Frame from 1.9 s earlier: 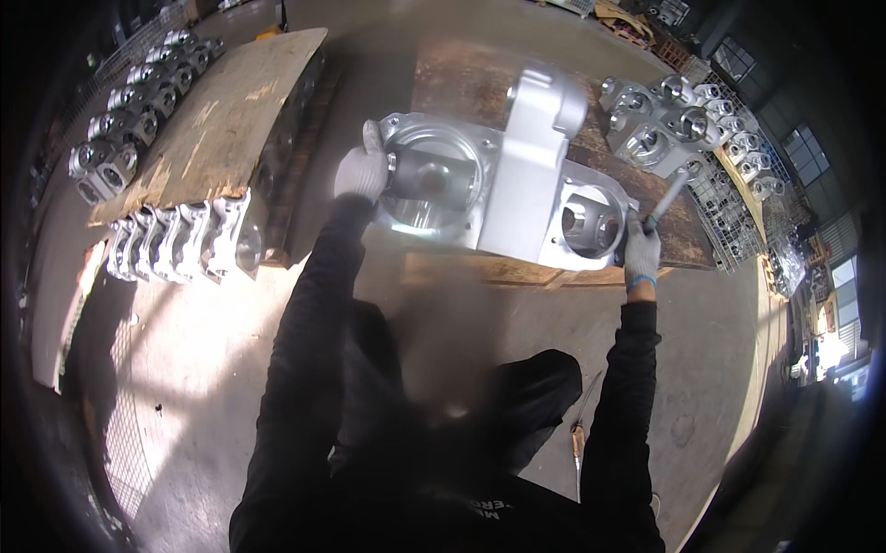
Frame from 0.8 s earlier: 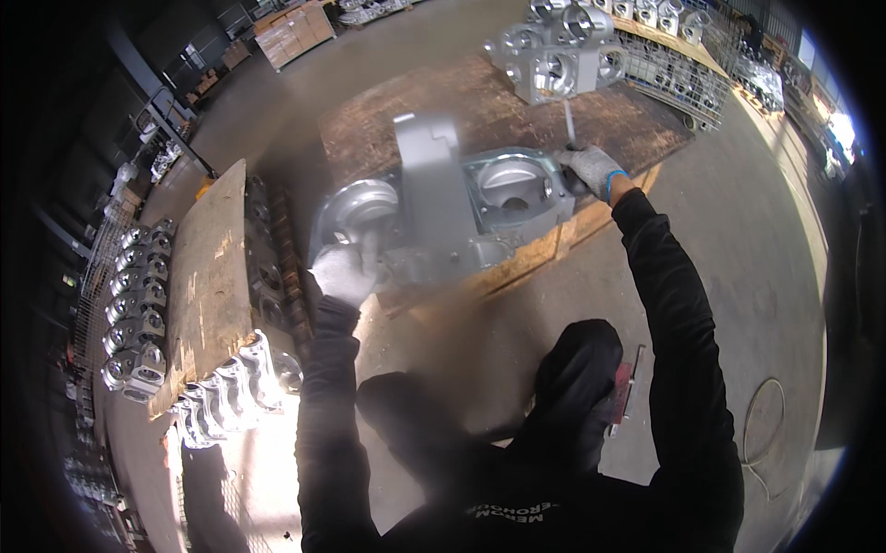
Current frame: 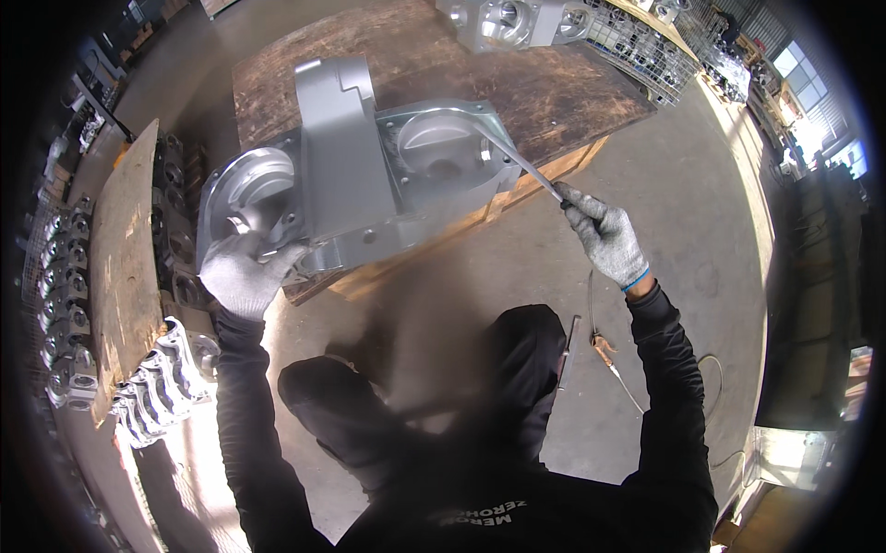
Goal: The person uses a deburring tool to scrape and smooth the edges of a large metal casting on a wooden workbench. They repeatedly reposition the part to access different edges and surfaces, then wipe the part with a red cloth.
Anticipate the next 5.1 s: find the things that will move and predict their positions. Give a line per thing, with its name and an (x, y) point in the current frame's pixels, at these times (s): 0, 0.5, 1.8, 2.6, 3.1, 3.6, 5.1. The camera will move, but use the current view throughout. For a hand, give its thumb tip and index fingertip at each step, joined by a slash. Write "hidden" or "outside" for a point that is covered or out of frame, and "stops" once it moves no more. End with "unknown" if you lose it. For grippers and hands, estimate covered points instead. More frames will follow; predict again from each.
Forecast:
large silver metal casting: (353, 187) (352, 185) (339, 198) (313, 199) (306, 201) stops
metal deburring file with dark handle: (533, 171) (522, 157) (477, 95) (402, 120) (338, 129) (260, 156) (202, 213)
left hand: (307, 244)/(258, 254) (308, 247)/(257, 251) (332, 252)/(280, 251) (336, 246)/(286, 247) (326, 245)/(291, 235) (327, 245)/(299, 226) (335, 243)/(302, 223)
right hand: (570, 214)/(559, 187) (565, 196)/(546, 166) (467, 104)/(484, 111) (420, 128)/(430, 125) (368, 141)/(361, 119) (281, 162)/(277, 146) (214, 207)/(217, 192)

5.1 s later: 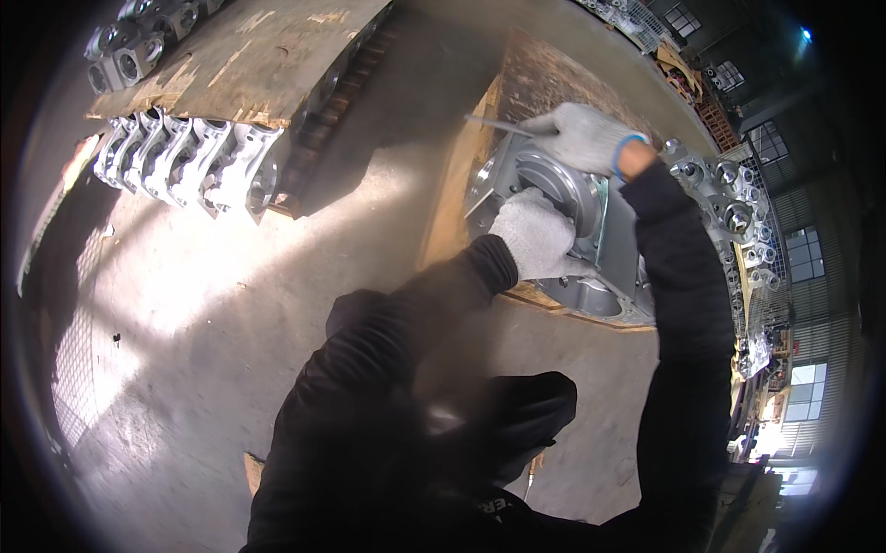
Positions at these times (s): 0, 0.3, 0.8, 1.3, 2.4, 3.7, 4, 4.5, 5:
large silver metal casting: (584, 228) (591, 247) (586, 249) (576, 255) (572, 224) (573, 224) (572, 221) (571, 221) (565, 215)
metal deburring file with dark handle: (507, 127) (511, 169) (505, 161) (513, 156) (449, 210) (543, 304) (533, 267) (532, 271) (524, 306)
left hand: (583, 273)/(560, 230) (587, 270)/(552, 236) (601, 239)/(594, 207) (599, 221)/(598, 184) (504, 176)/(509, 160) (524, 171)/(517, 148) (537, 184)/(532, 162) (546, 188)/(537, 170) (539, 180)/(535, 161)
right hand: (537, 148)/(529, 132) (553, 188)/(539, 169) (557, 197)/(544, 175) (549, 189)/(532, 166) (443, 207)/(452, 216) (536, 343)/(543, 315) (512, 311)/(527, 288) (515, 317)/(533, 292) (509, 353)/(522, 330)

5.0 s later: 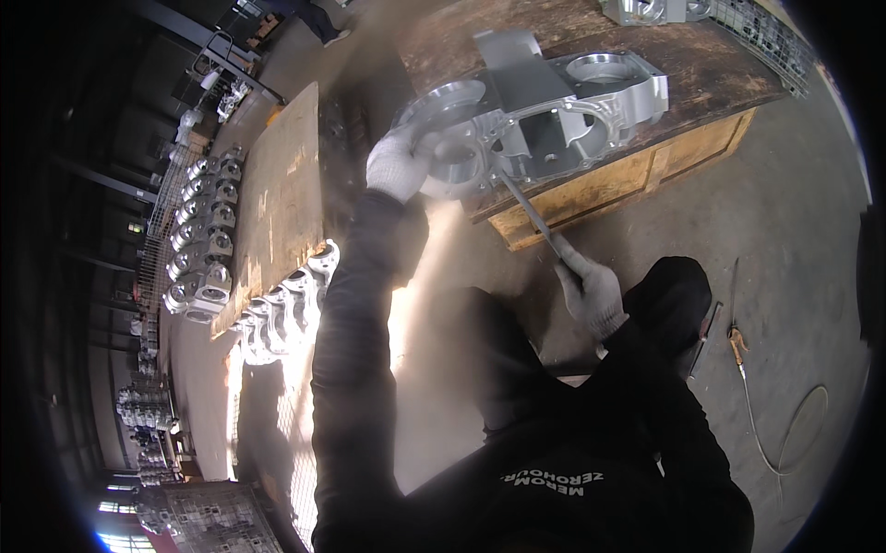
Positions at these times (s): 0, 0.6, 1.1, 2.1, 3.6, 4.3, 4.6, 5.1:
metal deburring file with dark handle: (536, 218) (568, 236) (576, 193) (606, 191) hidden (540, 174) (538, 170) (532, 139)
left hand: (437, 135)/(430, 125) (430, 125)/(426, 115) (516, 170)/(506, 162) (585, 158)/(604, 193) (568, 340)/(521, 141) (449, 102)/(435, 121) (448, 98)/(429, 132) (455, 94)/(439, 133)
right hand: (560, 265)/(554, 238) (584, 277)/(579, 249) (617, 228)/(603, 208) (618, 205)/(602, 182) (550, 190)/(539, 163) (539, 198)/(539, 179) (533, 188)/(528, 172) (530, 143)/(515, 143)

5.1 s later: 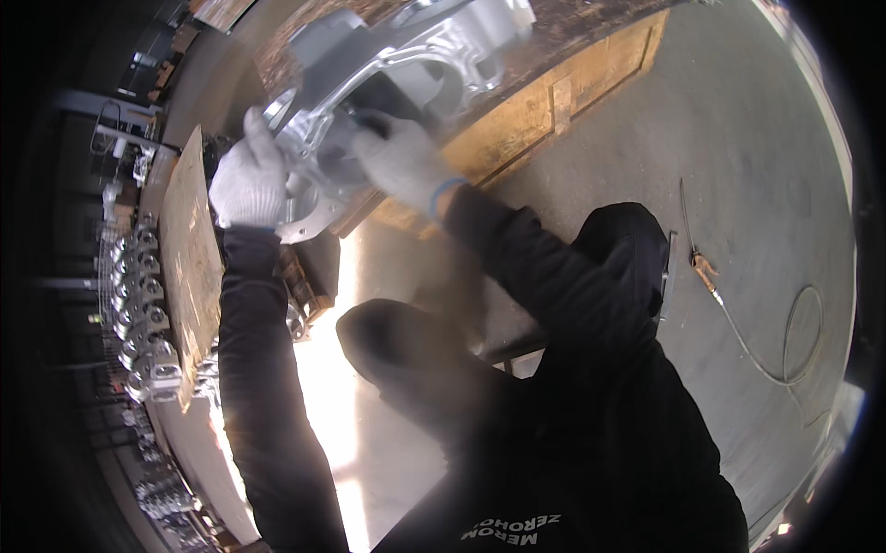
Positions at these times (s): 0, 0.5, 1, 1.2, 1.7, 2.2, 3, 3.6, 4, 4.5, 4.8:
large silver metal casting: (377, 90) (353, 108) (358, 99) (375, 92) (385, 98) (377, 103) (362, 123) (364, 113) (360, 120) (374, 116) (372, 121)
metal deburring file with dark handle: (365, 122) (392, 88) (410, 84) (461, 132) (525, 101) (494, 100) (452, 96) (444, 99) (420, 85) (405, 75) (428, 69)
left hand: (259, 108)/(272, 154) (279, 106)/(296, 148) (274, 101)/(295, 124) (304, 93)/(309, 123) (299, 123)/(299, 110) (297, 135)/(299, 132) (286, 153)/(302, 154) (289, 125)/(296, 141) (286, 141)/(300, 131) (306, 139)/(308, 139) (296, 126)/(299, 139)
right hand: (358, 129)/(351, 133) (424, 112)/(410, 102) (495, 129)/(455, 115) (533, 161)/(505, 119) (565, 160)/(574, 126) (546, 163)/(546, 126) (461, 109)/(458, 98) (445, 109)/(442, 99) (428, 112)/(426, 105) (412, 101)/(411, 101) (429, 98)/(421, 91)

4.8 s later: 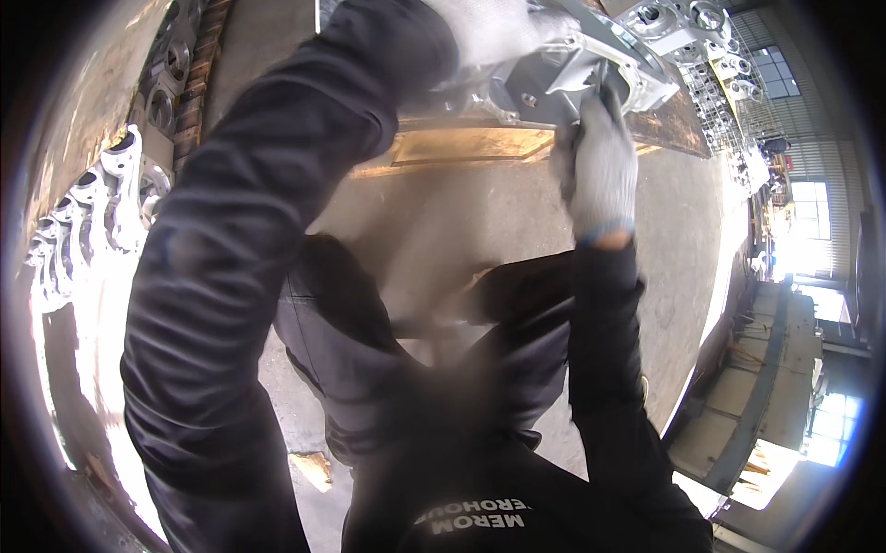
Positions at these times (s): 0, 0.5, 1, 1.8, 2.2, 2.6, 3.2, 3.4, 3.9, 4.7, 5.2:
large silver metal casting: (526, 66) (531, 49) (521, 36) (529, 25) (524, 22) (527, 21) (532, 30) (532, 26) (528, 22) (522, 30) (522, 38)
metal deburring file with dark handle: (605, 86) (599, 81) (601, 83) (591, 94) (579, 117) (584, 96) (583, 99) (579, 101) (576, 118) (580, 118) (585, 103)
left hand: (571, 26)/(514, 20) (567, 24)/(487, 16) (567, 26)/(494, 5) (566, 19)/(491, 33) (559, 26)/(478, 18) (564, 17)/(499, 19) (565, 28)/(500, 24) (584, 33)/outside (575, 22)/(506, 14) (573, 28)/(508, 8) (546, 20)/outside
right hand: (581, 100)/(576, 87) (574, 91)/(577, 63) (570, 108)/(568, 89) (584, 129)/(587, 99) (572, 137)/(572, 114) (575, 131)/(575, 104) (568, 147)/(573, 122) (567, 137)/(576, 110) (573, 136)/(577, 106) (573, 140)/(578, 112) (585, 148)/(588, 117)

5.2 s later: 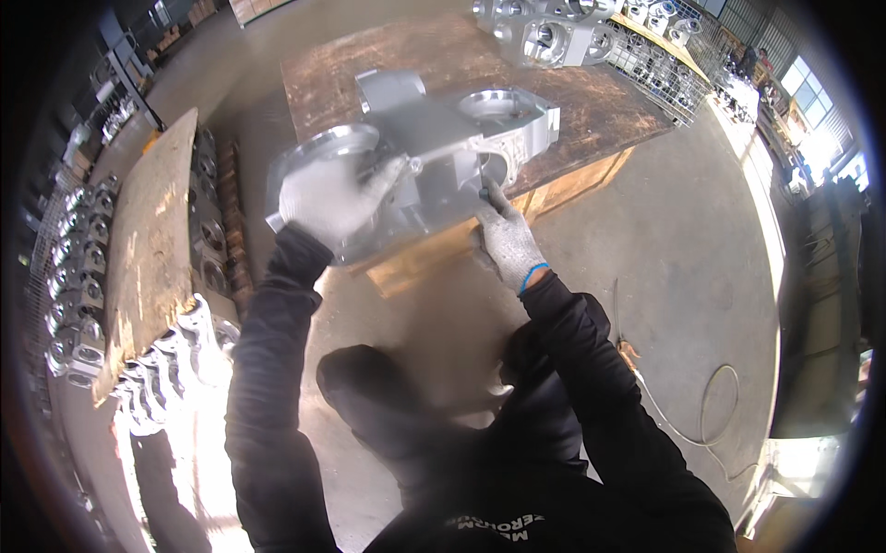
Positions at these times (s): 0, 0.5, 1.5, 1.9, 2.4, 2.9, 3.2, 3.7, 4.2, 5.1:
large silver metal casting: (422, 159) (407, 160) (407, 160) (407, 160) (433, 173) (440, 176) (437, 176) (441, 172) (452, 170) (431, 170)
metal deburring file with dark handle: (485, 182) (498, 201) (514, 197) (507, 190) (498, 181) (485, 170) (492, 179) (492, 173) (480, 165) (480, 172)
left hand: (398, 164)/(371, 140) (511, 222)/(497, 198) (535, 203)/(513, 216) (491, 211)/(466, 183) (411, 162)/(380, 172) (403, 182)/(392, 170) (391, 180)/(381, 176) (395, 177)/(389, 168) (395, 165)/(385, 164) (400, 166)/(381, 180)
right hand: (497, 218)/(497, 189) (517, 231)/(513, 232) (526, 207)/(501, 200) (500, 197)/(501, 210) (508, 184)/(501, 194) (500, 179)/(490, 189) (498, 186)/(492, 198) (501, 184)/(494, 198) (488, 201)/(490, 210) (484, 204)/(491, 219)

